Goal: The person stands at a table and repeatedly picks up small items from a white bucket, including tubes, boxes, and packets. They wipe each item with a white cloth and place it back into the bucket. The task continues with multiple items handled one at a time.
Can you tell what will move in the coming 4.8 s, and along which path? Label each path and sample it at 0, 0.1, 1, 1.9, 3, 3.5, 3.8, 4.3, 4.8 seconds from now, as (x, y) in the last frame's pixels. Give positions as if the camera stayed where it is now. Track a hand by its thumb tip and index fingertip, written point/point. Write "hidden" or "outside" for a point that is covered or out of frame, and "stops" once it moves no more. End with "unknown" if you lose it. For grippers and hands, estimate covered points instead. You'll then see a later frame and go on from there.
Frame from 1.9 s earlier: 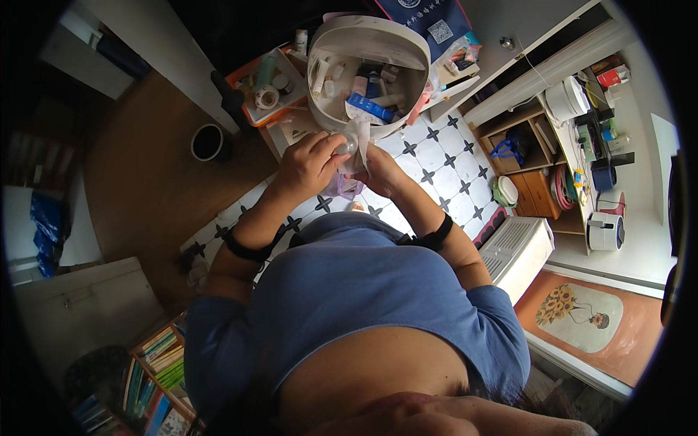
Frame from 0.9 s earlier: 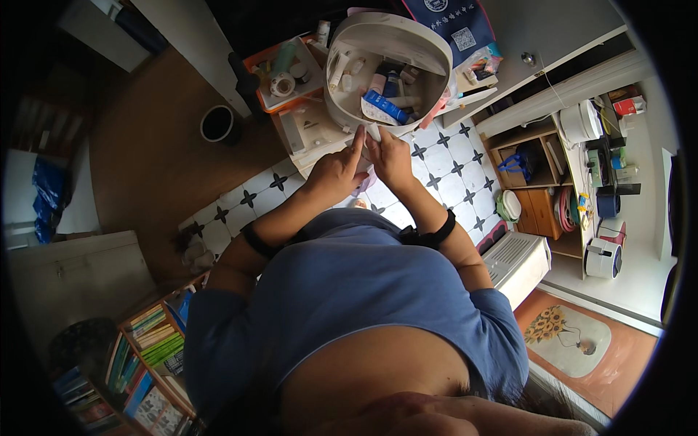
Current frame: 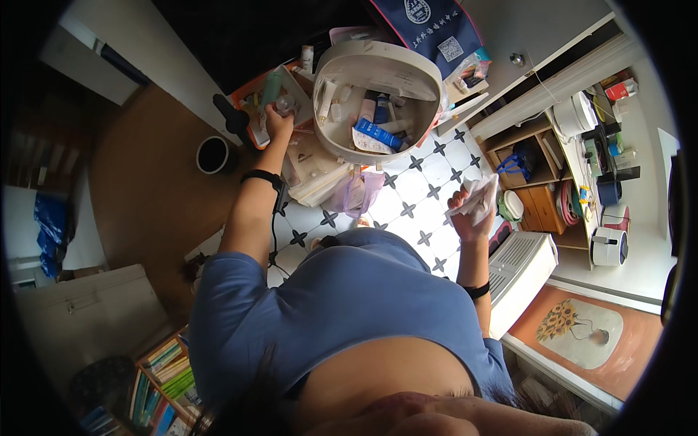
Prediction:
white wiping cloth: (477, 199) (485, 205) (479, 207) (411, 164) (457, 133) (442, 154) (426, 164) (424, 141) (430, 144)
long white tube: (326, 100) (326, 100) (328, 94) (366, 119) (410, 178) (401, 148) (399, 148) (394, 168) (399, 182)
left hand: (292, 110)/(274, 104) (298, 109)/(282, 103) (332, 117)/(329, 109) (333, 143)/(317, 133) (376, 204)/(375, 187) (371, 197)/(350, 175) (371, 193)/(351, 172) (377, 191)/(356, 174) (380, 206)/(367, 183)
right hand: (493, 185)/(472, 186) (497, 197)/(480, 193) (499, 199)/(486, 189) (432, 151)/(404, 139) (480, 119)/(451, 114) (465, 138)/(432, 117) (445, 139)/(415, 122) (427, 135)/(412, 130) (445, 136)/(417, 129)

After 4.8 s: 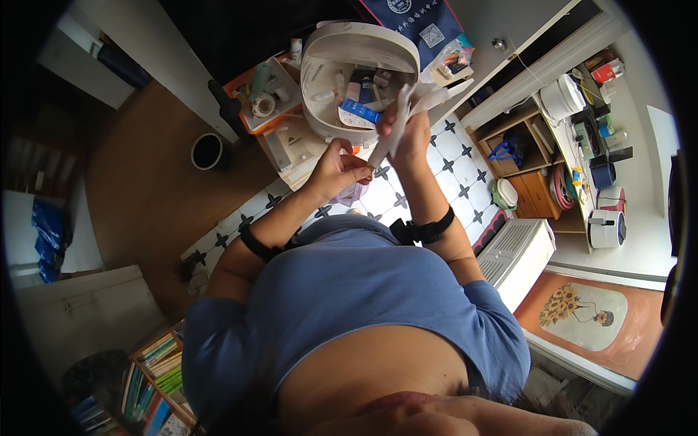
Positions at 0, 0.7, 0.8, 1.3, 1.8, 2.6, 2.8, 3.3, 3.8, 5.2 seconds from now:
white wiping cloth: (408, 107) (361, 147) (368, 144) (385, 131) (387, 125) (467, 161) (460, 158) (470, 172) (426, 129) (371, 133)
long white tube: (383, 148) (339, 130) (344, 143) (350, 149) (343, 135) (283, 73) stops
small white bottle: (323, 96) (323, 96) (323, 96) (323, 96) (323, 96) (323, 96) (329, 97) (347, 100) (367, 104) hidden
left hand: (365, 171)/(352, 150) (321, 129)/(321, 110) (327, 138)/(332, 128) (329, 148)/(329, 135) (308, 130)/(315, 124) (274, 83)/(270, 82) (336, 110)/(336, 94) (331, 99)/(325, 95) (366, 117)/(361, 98) (362, 132)/(366, 136)
right hand: (422, 98)/(395, 94) (361, 148)/(368, 140) (367, 149)/(377, 151) (394, 128)/(374, 140) (384, 123)/(373, 127) (477, 149)/(461, 142) (479, 151)/(464, 140) (489, 165)/(476, 157) (448, 130)/(428, 111) (376, 132)/(374, 120)

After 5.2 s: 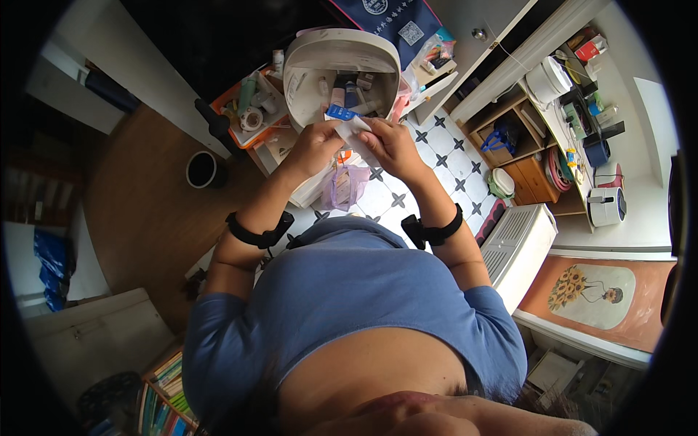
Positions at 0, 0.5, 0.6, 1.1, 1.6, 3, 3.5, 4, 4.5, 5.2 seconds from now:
white wiping cloth: (357, 136) (355, 140) (356, 140) (378, 118) (368, 126) (400, 141) (450, 156) (447, 149) (475, 176) (348, 123)
small white bottle: hidden (343, 125) (339, 126) (364, 141) (362, 148) (237, 113) (237, 126) hidden hidden hidden
left hand: (348, 136)/(352, 140) (362, 128)/(338, 113) (361, 128)/(338, 110) (365, 164)/(371, 157) (356, 159)/(358, 148) (239, 113)/(235, 118) (242, 130)/(238, 131) (324, 103)/(324, 96) (323, 101)/(318, 91) (332, 140)/(325, 107)
right hand: (361, 135)/(358, 124) (356, 144)/(349, 109) (355, 144)/(343, 118) (383, 100)/(370, 101) (369, 125)/(361, 125) (420, 126)/(396, 120) (474, 150)/(451, 134) (469, 155)/(455, 136) (486, 189)/(474, 164) (361, 142)/(348, 126)

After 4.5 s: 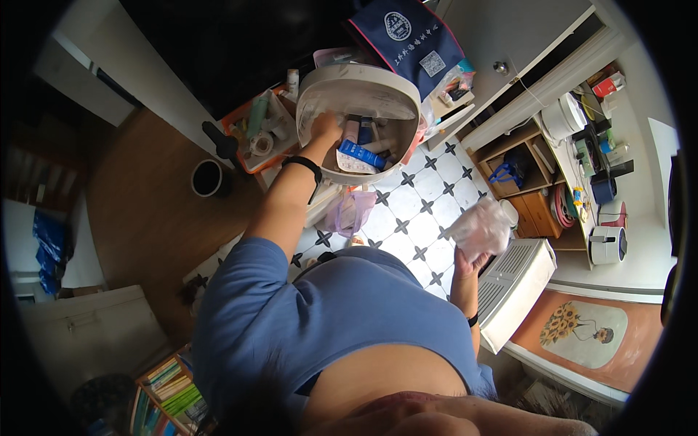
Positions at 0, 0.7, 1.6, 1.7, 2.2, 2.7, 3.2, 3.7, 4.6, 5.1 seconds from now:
white wiping cloth: (482, 228) (361, 175) (384, 235) (383, 235) (375, 218) (425, 208) (469, 232) (476, 216) (455, 216) (442, 211)
small frosted bottle: hidden hidden hidden hidden (364, 206) (285, 144) hidden hidden hidden hidden
blue tube with white cap: (361, 154) (361, 154) (361, 154) (361, 154) (361, 154) (361, 154) (361, 154) (364, 156) (355, 162) (337, 210)
left hand: (335, 129)/(332, 118) (343, 187)/(339, 151) (360, 219)/(363, 208) (359, 219)/(362, 210) (352, 215)/(330, 185) (280, 155)/(275, 157) (251, 119)/(251, 119) (336, 152)/(338, 142) (324, 157)/(333, 136) (304, 184)/(302, 157)
right hand: (491, 243)/(483, 215) (373, 196)/(361, 180) (369, 213)/(352, 212) (369, 210)/(352, 211) (393, 187)/(361, 195) (442, 174)/(427, 159) (493, 217)/(486, 200) (503, 217)/(495, 197) (478, 211)/(466, 188) (474, 202)/(448, 179)

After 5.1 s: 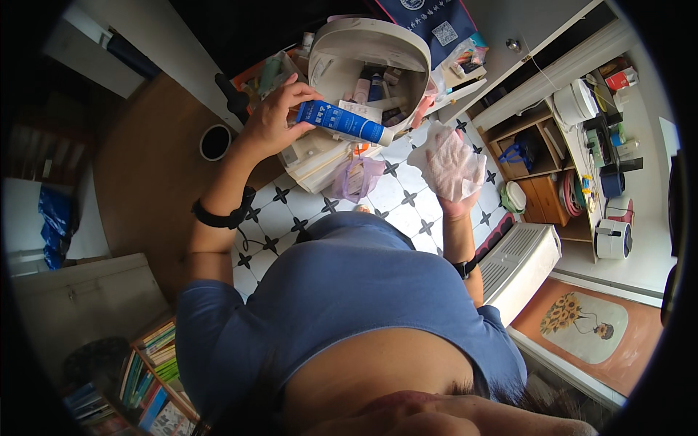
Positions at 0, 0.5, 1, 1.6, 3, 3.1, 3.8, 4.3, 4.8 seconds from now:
white wiping cloth: (450, 163) (445, 168) (438, 170) (434, 169) (418, 149) (417, 149) (421, 153) stops
blue tube with white cap: (344, 122) (349, 136) (296, 84) (251, 95) (141, 140) (142, 139) (177, 147) (308, 108) (311, 101)
left hand: (313, 122)/(312, 92) (311, 133)/(305, 100) (285, 136)/(302, 100) (253, 149)/(292, 100) (214, 99)/(164, 84) (216, 97)/(165, 82) (246, 102)/(199, 86) (279, 120)/(263, 73) (284, 127)/(254, 80)
right hand: (483, 158)/(457, 132) (480, 160)/(451, 134) (470, 159)/(440, 134) (468, 159)/(436, 134) (451, 136)/(420, 114) (450, 136)/(419, 114) (456, 140)/(422, 118) (455, 142)/(420, 121) (453, 143)/(418, 121)

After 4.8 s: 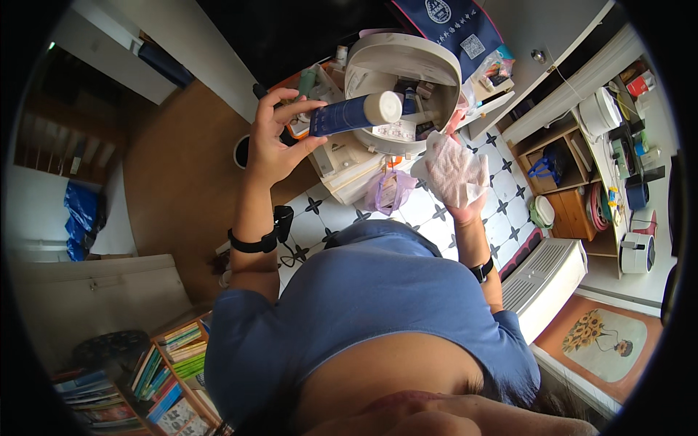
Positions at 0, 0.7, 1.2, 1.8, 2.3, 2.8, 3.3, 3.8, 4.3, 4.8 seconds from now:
white wiping cloth: (453, 171) (458, 174) (457, 173) (458, 171) (470, 151) (461, 132) (433, 164) (424, 173) (417, 188) (405, 186)
blue tube with white cap: (353, 114) (289, 75) (277, 70) (275, 79) (294, 70) (322, 75) (437, 152) (422, 157) (392, 160) (402, 132)
left hand: (324, 139)/(296, 93) (268, 92)/(312, 69) (263, 119)/(311, 60) (260, 129)/(310, 66) (275, 118)/(329, 65) (314, 115)/(349, 77) (401, 156)/(422, 120) (388, 158)/(412, 110) (376, 156)/(394, 103) (397, 139)/(395, 90)
right hand: (484, 157)/(450, 136) (483, 160)/(453, 139) (484, 161)/(455, 139) (483, 159)/(454, 138) (502, 142)/(473, 113) (479, 116)/(462, 89) (447, 116)/(404, 111) (402, 173)/(403, 137) (421, 171)/(404, 164) (420, 150)/(395, 150)

